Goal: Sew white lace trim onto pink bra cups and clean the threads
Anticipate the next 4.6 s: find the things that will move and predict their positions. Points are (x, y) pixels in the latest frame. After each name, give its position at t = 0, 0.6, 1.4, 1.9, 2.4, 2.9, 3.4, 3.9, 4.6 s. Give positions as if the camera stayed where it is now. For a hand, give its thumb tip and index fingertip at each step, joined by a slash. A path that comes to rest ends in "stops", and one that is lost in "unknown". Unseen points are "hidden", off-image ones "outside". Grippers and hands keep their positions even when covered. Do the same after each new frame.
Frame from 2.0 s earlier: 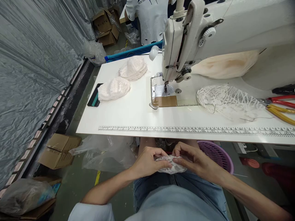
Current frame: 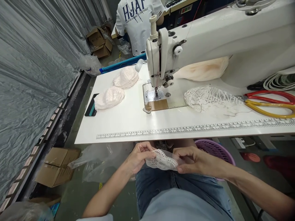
white lace cup piece: (161, 160) (161, 157) (161, 157) (165, 158) (166, 159) (163, 157) (146, 115) (147, 112) (144, 100)
left hand: (158, 155)/(152, 154) (153, 148)/(147, 149) (157, 151)/(149, 151) (163, 155)/(160, 156) (164, 156)/(162, 157) (163, 152)/(161, 153) (154, 100)/(152, 102) (159, 98)/(158, 96) (158, 97)/(155, 99)
right hand: (175, 170)/(178, 170) (178, 167)/(181, 167) (174, 163)/(174, 165) (170, 163)/(171, 162) (163, 156)/(172, 159) (162, 152)/(170, 157) (161, 101)/(166, 107) (167, 100)/(158, 101) (163, 102)/(157, 101)

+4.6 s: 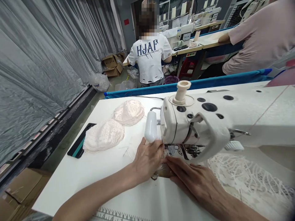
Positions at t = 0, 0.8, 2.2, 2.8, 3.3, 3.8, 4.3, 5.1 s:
white lace cup piece: (147, 153) (143, 143) (157, 146) (186, 177) (178, 164) (174, 159) (177, 158) (177, 159)
left hand: (166, 155)/(163, 156) (164, 154)/(163, 163) (156, 139)/(158, 140) (157, 159)/(167, 160) (161, 157)/(166, 157) (161, 153)/(164, 153) (162, 157)/(167, 159) (163, 162)/(167, 163)
right hand: (176, 172)/(166, 163) (183, 171)/(171, 167) (190, 156)/(191, 156) (189, 154)/(188, 156) (186, 155)/(181, 157) (176, 172)/(171, 159) (181, 171)/(174, 170) (175, 180)/(168, 175)

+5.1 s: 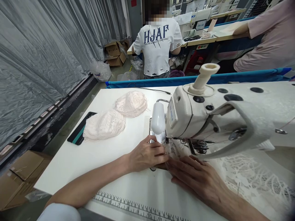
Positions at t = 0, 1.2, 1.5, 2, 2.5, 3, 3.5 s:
white lace cup piece: (179, 153) (178, 153) (175, 146) (176, 148) (174, 141) (177, 179) outside
left hand: (164, 155)/(168, 156) (163, 154)/(171, 152) (162, 146)/(170, 145) (160, 147)/(168, 147) (155, 139)/(163, 138) (169, 187)/(172, 159) outside
right hand: (175, 172)/(168, 167) (178, 164)/(173, 150) (176, 154)/(172, 144) (177, 173)/(172, 157) (178, 162)/(173, 147) (198, 181)/(191, 182) unknown

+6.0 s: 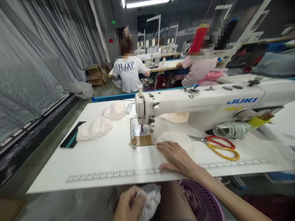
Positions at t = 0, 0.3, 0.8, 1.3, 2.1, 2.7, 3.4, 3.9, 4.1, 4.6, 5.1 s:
white lace cup piece: hidden (145, 209) outside outside outside outside outside outside outside stops
white lace cup piece with mesh lining: (175, 143) (185, 176) outside outside outside outside outside outside outside stops
right hand: (159, 163)/(157, 148) (173, 195)/(161, 194) outside outside outside outside outside outside outside outside outside

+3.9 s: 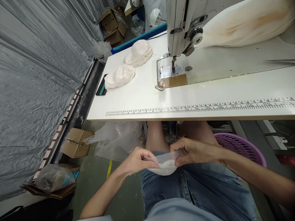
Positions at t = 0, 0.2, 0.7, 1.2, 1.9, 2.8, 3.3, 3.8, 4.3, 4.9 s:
left hand: (161, 167)/(159, 166) (160, 166)/(157, 164) (161, 165)/(155, 164) (162, 166)/(156, 164) (166, 167)/(163, 162) (164, 169)/(163, 162) (164, 166)/(161, 164) (166, 164)/(165, 164) (163, 160)/(164, 160) (160, 161)/(160, 163)

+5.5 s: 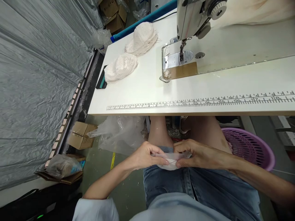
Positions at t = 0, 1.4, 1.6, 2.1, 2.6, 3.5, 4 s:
white lace cup piece: (170, 163) (169, 163) (170, 163) (164, 164) (159, 118) (195, 96) (188, 101)
white lace cup piece with mesh lining: (171, 161) (169, 162) (169, 162) (173, 163) (202, 138) outside outside
left hand: (171, 163)/(169, 162) (164, 162)/(162, 161) (164, 162)/(163, 162) (164, 158)/(160, 159) (190, 98)/(180, 102) (177, 109)/(183, 110) (177, 108)/(184, 111)
right hand: (176, 164)/(183, 165) (184, 167)/(184, 168) (184, 166)/(184, 167) (182, 153)/(194, 161) unknown

